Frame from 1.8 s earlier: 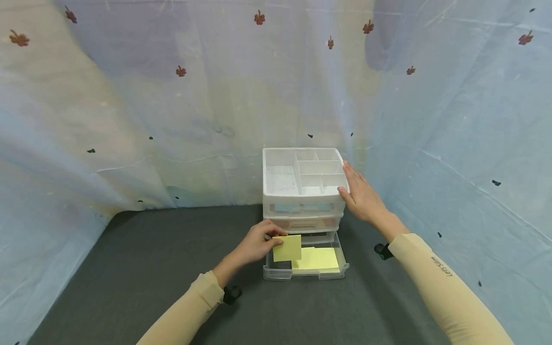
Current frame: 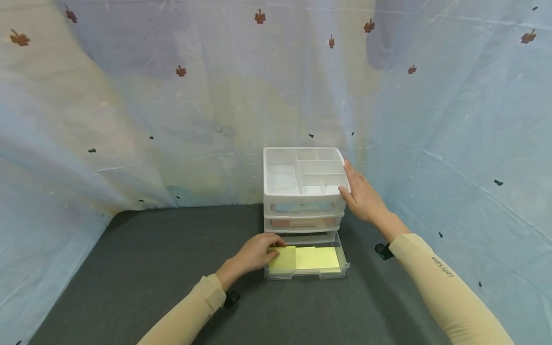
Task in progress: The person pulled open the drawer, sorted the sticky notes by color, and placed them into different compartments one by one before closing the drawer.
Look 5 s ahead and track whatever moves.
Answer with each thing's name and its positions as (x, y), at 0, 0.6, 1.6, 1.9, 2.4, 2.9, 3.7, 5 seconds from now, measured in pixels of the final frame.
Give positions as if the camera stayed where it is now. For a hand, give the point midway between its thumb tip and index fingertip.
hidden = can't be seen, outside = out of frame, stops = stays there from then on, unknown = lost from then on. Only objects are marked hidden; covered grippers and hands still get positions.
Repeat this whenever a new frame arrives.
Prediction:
left hand: (279, 251) (280, 250) (280, 251) (281, 251) (287, 250) (306, 263) (316, 287) (305, 274)

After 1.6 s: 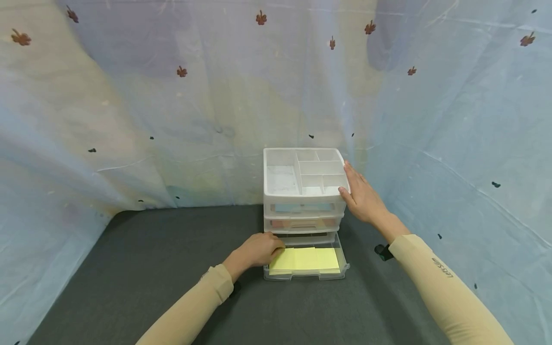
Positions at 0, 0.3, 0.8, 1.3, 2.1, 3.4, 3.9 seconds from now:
left hand: (280, 251) (281, 251) (287, 250) (306, 263) (316, 288) (305, 275) (305, 269)

